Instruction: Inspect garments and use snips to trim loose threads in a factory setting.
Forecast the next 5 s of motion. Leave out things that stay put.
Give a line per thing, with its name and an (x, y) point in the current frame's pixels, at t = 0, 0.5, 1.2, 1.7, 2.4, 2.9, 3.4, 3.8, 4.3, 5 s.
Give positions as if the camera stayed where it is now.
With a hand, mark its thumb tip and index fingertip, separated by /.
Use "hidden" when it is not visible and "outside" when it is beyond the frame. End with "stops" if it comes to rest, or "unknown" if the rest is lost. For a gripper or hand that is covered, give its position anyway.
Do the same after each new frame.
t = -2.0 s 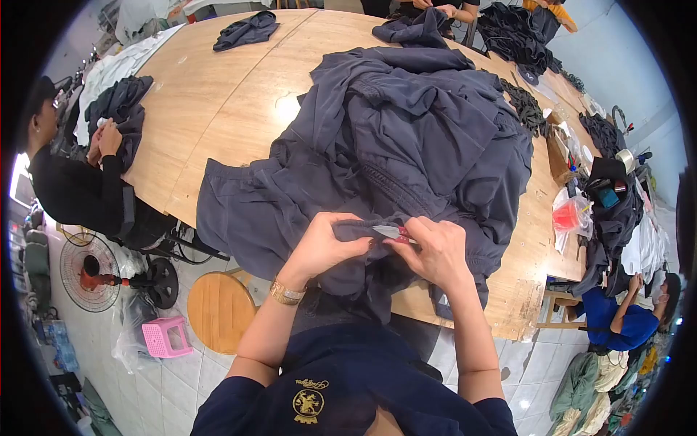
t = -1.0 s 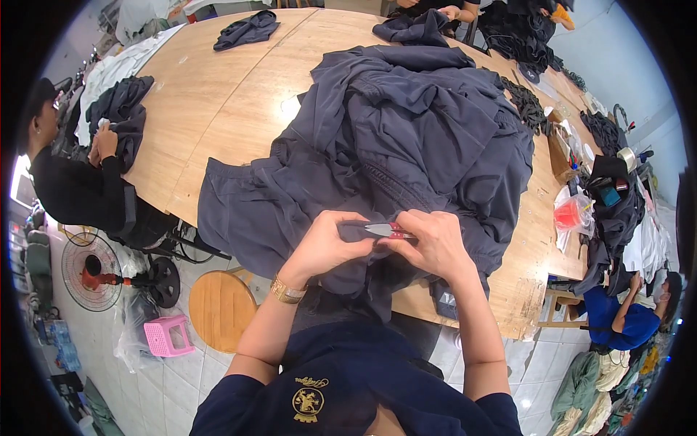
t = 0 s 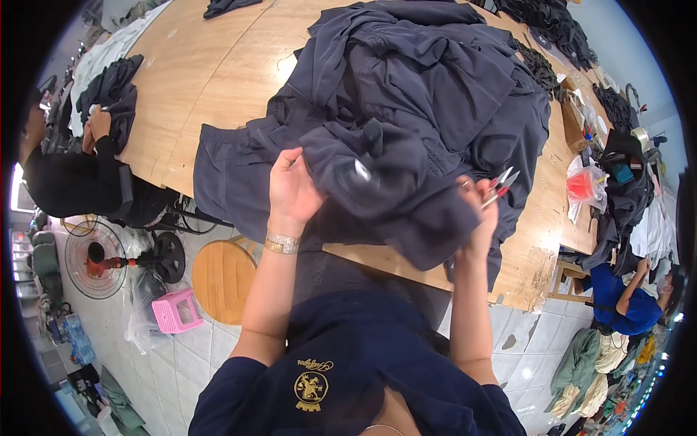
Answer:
red-handled thread snips: (499, 187) (502, 171) (447, 181) (508, 176) (536, 189) (507, 228) (536, 257) (547, 269) (525, 253) (520, 225)
dark gray shorts: (387, 191) (381, 182) (329, 187) (347, 169) (338, 185) (320, 189) (232, 146) outside (225, 14) (225, 14)
left hand: (296, 148)/(326, 135) (296, 160)/(301, 149) (304, 180)/(333, 163) (332, 175)/(332, 145) (347, 175)/(348, 160) (338, 148)/(337, 137) (185, 52)/(201, 42) unknown
right hand: (464, 187)/(478, 194) (470, 165)/(480, 180) (395, 190)/(414, 185) (468, 190)/(483, 178) (481, 188)/(498, 189) (442, 254)/(460, 243) (544, 200)/(548, 197) (531, 256)/(533, 266) (513, 251)/(514, 249) (521, 267)/(531, 267)

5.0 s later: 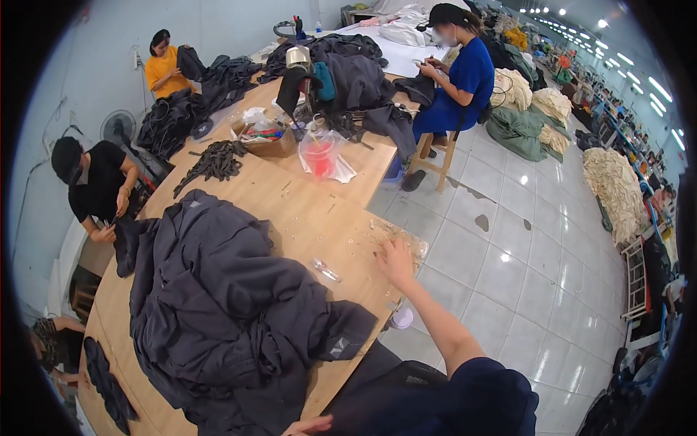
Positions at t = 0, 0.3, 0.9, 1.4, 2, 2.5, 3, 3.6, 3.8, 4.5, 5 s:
left hand: outside outside outside (314, 398)/(294, 379) (313, 395)/(287, 379) (305, 401)/(281, 386) (292, 398)/(269, 382) (299, 387)/(274, 388) (282, 397)/(266, 407) (303, 385)/(298, 401) (361, 138)/(333, 131)
right hand: (378, 257)/(381, 244) (377, 259)/(386, 242) (378, 254)/(385, 238) (380, 251)/(388, 234) (378, 252)/(386, 232) (375, 259)/(383, 238) (363, 267)/(370, 245) (371, 286)/(369, 256) (387, 291)/(372, 268) (420, 160)/(415, 158) (390, 95)/(388, 96)

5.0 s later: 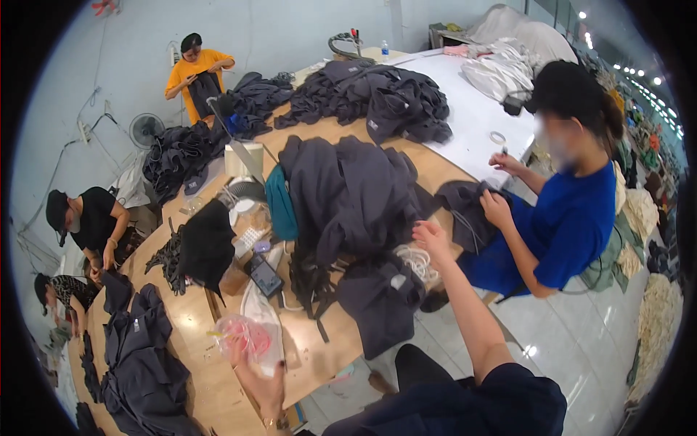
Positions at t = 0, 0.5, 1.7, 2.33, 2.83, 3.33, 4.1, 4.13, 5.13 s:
bundle of dark gray shorts: (351, 196) (350, 208) (412, 177) (295, 244) (202, 384) outside (86, 375) (81, 374) (101, 386)
left hand: (281, 360)/(240, 341) (345, 224)/(288, 197) (404, 173)/(346, 142) outside unknown
right hand: (417, 227)/(415, 223) (405, 178)/(410, 183) (327, 194)/(334, 200) (210, 398)/(223, 394) outside outside (85, 387)/(91, 395) (84, 378)/(89, 385) outside

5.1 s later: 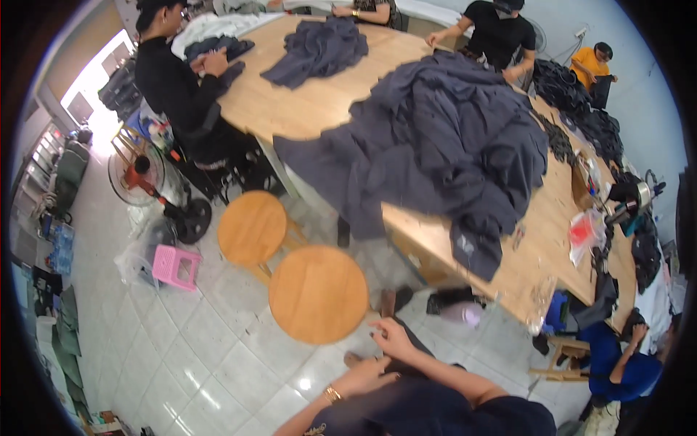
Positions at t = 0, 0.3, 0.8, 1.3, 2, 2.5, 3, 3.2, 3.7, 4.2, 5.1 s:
dark gray shorts: (332, 174) (332, 174) (332, 174) (332, 174) (332, 174) (332, 174) (332, 174) (332, 174) (299, 182) (314, 67) (415, 158)
round wooden stool: (318, 294) (318, 294) (314, 300) (351, 295) (361, 284) (367, 278) (376, 257) (380, 246) stops
left hand: (395, 377)/(391, 363) (354, 368)/(351, 344) (384, 227)/(383, 214) (371, 228)/(356, 207) (340, 227)/(335, 207) (386, 222)/(373, 210) (414, 235)/(403, 222) (386, 216)/(378, 210) (314, 195)/(310, 203) (306, 60)/(309, 58) (380, 192)/(376, 159)
right hand: (373, 333)/(370, 323) (366, 332)/(373, 317) (324, 311)/(329, 301) (360, 292)/(363, 284) (396, 226)/(391, 217) (373, 282)/(366, 281) (489, 269)/(488, 268) (502, 262)/(510, 255) (498, 258)/(512, 257) (485, 258)/(498, 257) (473, 273)/(490, 268)

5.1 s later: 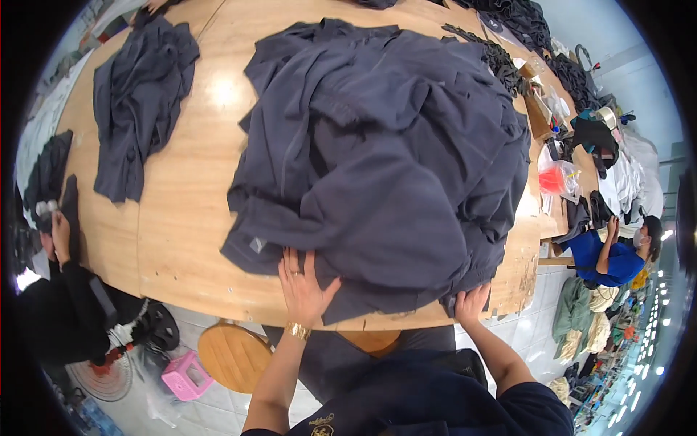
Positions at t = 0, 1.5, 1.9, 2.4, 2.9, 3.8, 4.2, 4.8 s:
red-handled thread snips: hidden (512, 261) (413, 304) (359, 301) (424, 260) (403, 346) (406, 298) (393, 301)
dark gray shorts: (359, 223) (378, 328) (340, 325) (313, 303) (350, 293) (358, 318) (357, 326) (351, 329)
left hand: (337, 279)/(309, 247) (362, 264)/(311, 248) (295, 274)/(282, 266) (315, 326)/(326, 332) (328, 284)/(353, 275) (351, 298)/(369, 291) (348, 305)/(369, 296) (348, 310)/(369, 302)
right hand: (461, 289)/(476, 276) (519, 260)/(517, 250) (391, 302)/(398, 291) (357, 302)/(361, 289) (419, 258)/(421, 259) (384, 342)/(379, 342) (399, 306)/(406, 284) (386, 311)/(401, 299)

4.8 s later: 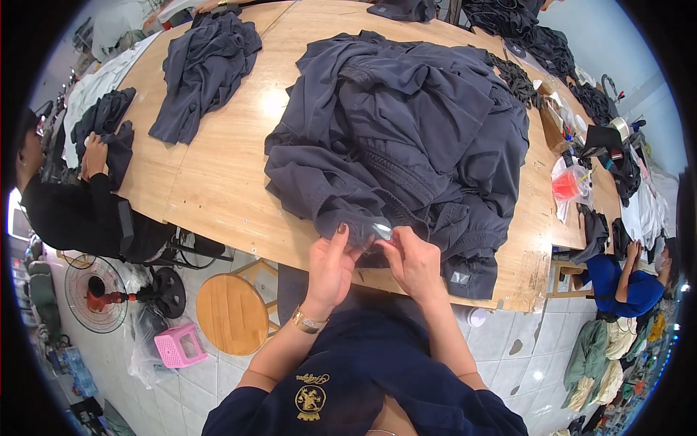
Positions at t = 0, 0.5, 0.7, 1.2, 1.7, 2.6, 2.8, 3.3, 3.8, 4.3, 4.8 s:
left hand: (341, 227)/(361, 225) (346, 232)/(365, 228) (346, 232)/(366, 229) (346, 233)/(361, 248) (367, 247)/(369, 236) (348, 230)/(354, 249) (352, 232)/(357, 253) (356, 234)/(358, 254) (356, 232)/(360, 251) (357, 235)/(359, 253) (363, 237)/(374, 238)

